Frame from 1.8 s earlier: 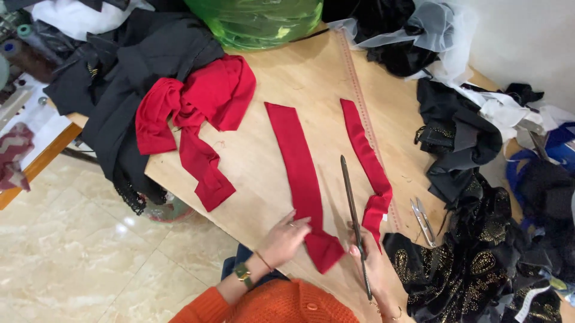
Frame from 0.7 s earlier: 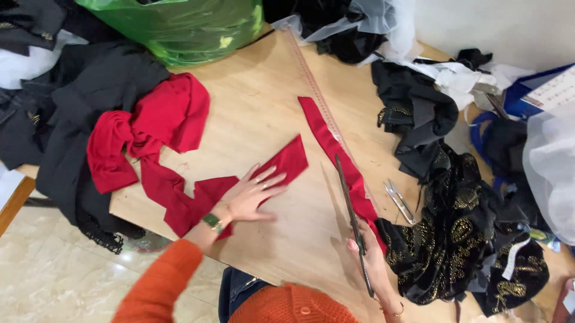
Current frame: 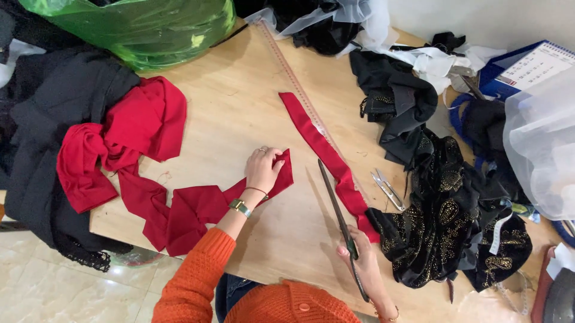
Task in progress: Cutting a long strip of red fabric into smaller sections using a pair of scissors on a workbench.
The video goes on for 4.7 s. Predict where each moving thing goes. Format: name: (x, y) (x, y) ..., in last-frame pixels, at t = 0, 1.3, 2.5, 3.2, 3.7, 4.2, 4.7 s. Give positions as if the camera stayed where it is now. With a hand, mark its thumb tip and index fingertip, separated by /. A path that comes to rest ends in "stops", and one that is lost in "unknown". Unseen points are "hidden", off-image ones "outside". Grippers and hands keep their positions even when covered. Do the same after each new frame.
wide red fabric strip: (229, 199) (225, 196) (226, 196) (219, 175) (220, 158) stops
large black-handled scissors: (346, 235) (331, 238) (322, 240) (343, 234) (340, 239) (343, 218) (342, 216)
left hand: (281, 161)/(279, 156) (282, 150)/(280, 153) (286, 146)/(282, 147) (264, 206)/(270, 178) (275, 194)/(273, 186) (268, 200)/(271, 198) (260, 222)/(255, 204)
right hand: (338, 246)/(343, 233) (323, 255)/(333, 237) (315, 261)/(331, 242) (334, 249)/(345, 233) (332, 254)/(342, 242) (336, 243)/(352, 218) (340, 244)/(351, 214)

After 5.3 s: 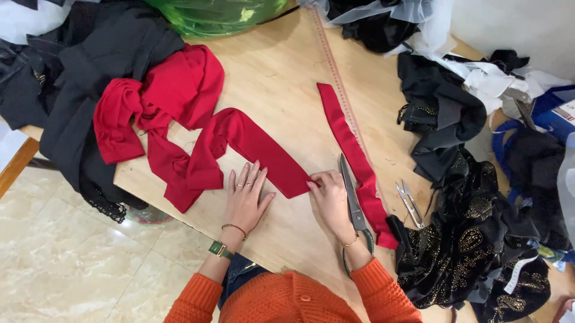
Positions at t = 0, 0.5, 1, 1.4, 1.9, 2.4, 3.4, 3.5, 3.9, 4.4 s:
left hand: (275, 194)/(267, 169) (263, 186)/(265, 180) (274, 182)/(283, 166) (276, 162)/(271, 157) (266, 146)/(258, 139) (266, 149)/(257, 142) (288, 170)/(286, 150) (272, 149)/(280, 135) (259, 137)/(253, 133) (256, 132)/(250, 131)
right hand: (307, 184)/(312, 181) (304, 183)/(310, 180) (300, 186)/(301, 185) (307, 179)/(311, 172) (310, 183)/(311, 177) stops

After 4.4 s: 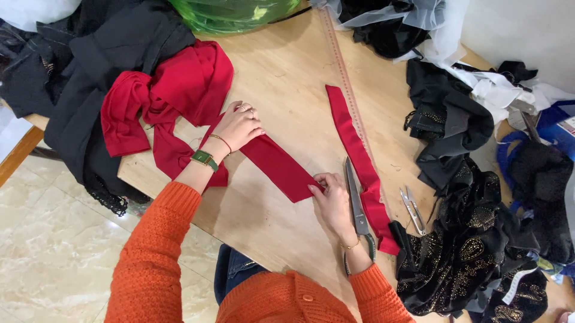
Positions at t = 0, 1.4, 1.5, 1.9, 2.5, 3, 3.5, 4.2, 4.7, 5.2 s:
left hand: (263, 131)/(257, 131) (250, 153)/(252, 150) (258, 156)/(262, 147) (260, 159)/(266, 146) (302, 204)/(314, 187) (319, 183)/(317, 183) (321, 182)/(317, 183) (250, 201)/(252, 194) (284, 207)/(279, 178) (280, 201)/(279, 178)
right hand: (309, 187)/(314, 181) (310, 188)/(315, 180) (311, 187)/(316, 179) (335, 195)/(339, 186) (357, 260)/(368, 243) (355, 258)/(367, 240) (356, 257)/(366, 241) (358, 263)/(365, 248) (358, 263)/(365, 245) (362, 263)/(371, 247)

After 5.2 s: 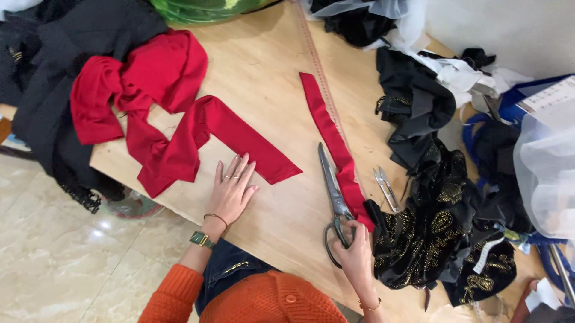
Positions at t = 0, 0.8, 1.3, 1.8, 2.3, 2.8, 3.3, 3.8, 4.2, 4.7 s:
large black-handled scissors: (339, 205) (271, 254) (250, 258) (249, 241) (247, 237) (253, 214) (261, 197) stops
left hand: (257, 186)/(255, 162) (253, 189)/(281, 176) (265, 170)/(285, 170) (274, 168)/(287, 166) (280, 167)/(282, 163) (290, 171)/(308, 153) (288, 164)/(307, 149) stops
right hand: (339, 243)/(346, 227) (258, 274)/(273, 258) (231, 276)/(250, 266) (234, 255)/(245, 243) (236, 257)/(247, 244) (244, 232)/(230, 225) (251, 202)/(262, 203) (249, 200)/(256, 201) stops

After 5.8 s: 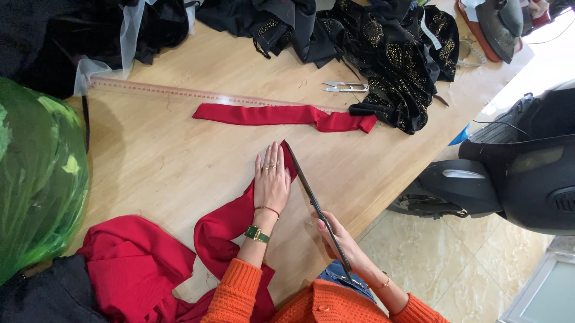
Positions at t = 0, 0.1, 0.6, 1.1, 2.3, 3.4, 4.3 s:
large black-handled scissors: (317, 207) (317, 207) (320, 209) (318, 204) (357, 218) (348, 235) (318, 217)
left hand: (286, 171)/(281, 147) (287, 171)/(281, 147) (286, 171)/(281, 147) (287, 171)/(281, 147) (283, 154)/(283, 154) (294, 177)/(295, 176) (293, 178)/(296, 176)
right hand: (319, 222)/(308, 217) (319, 221)/(309, 219) (319, 221)/(311, 215) (317, 216)/(311, 215) (361, 237)/(352, 223) (362, 253)/(343, 245) (321, 230)/(310, 226)

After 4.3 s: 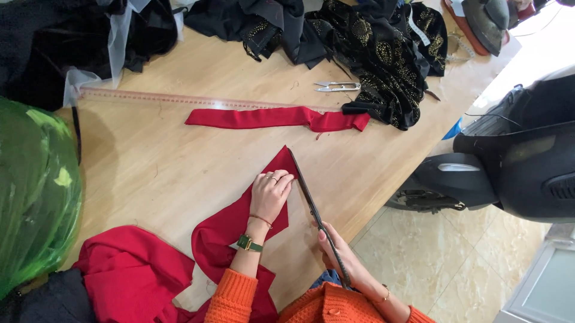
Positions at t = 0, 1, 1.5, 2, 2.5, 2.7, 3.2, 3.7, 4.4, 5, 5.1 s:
large black-handled scissors: (316, 217) (317, 217) (313, 210) (314, 212) (314, 209) (315, 210) (317, 210) (317, 210) (324, 211) (363, 208) (363, 204)
left hand: (290, 179)/(292, 177) (289, 180)/(291, 177) (289, 179)/(292, 178) (288, 179)/(292, 178) (288, 180)/(292, 178) (288, 179)/(292, 178) (289, 180)/(292, 178) (289, 180)/(293, 178) (289, 179)/(292, 169) (272, 190)/(276, 184) (274, 204)/(275, 197)
right hand: (320, 230)/(308, 227) (324, 227)/(308, 226) (315, 223)/(306, 222) (314, 224)/(308, 228) (315, 222)/(307, 221) (313, 223)/(309, 223) (317, 222)/(312, 220) (315, 224)/(312, 221) (325, 219)/(314, 221) (367, 231)/(365, 213) (362, 226)/(364, 212)

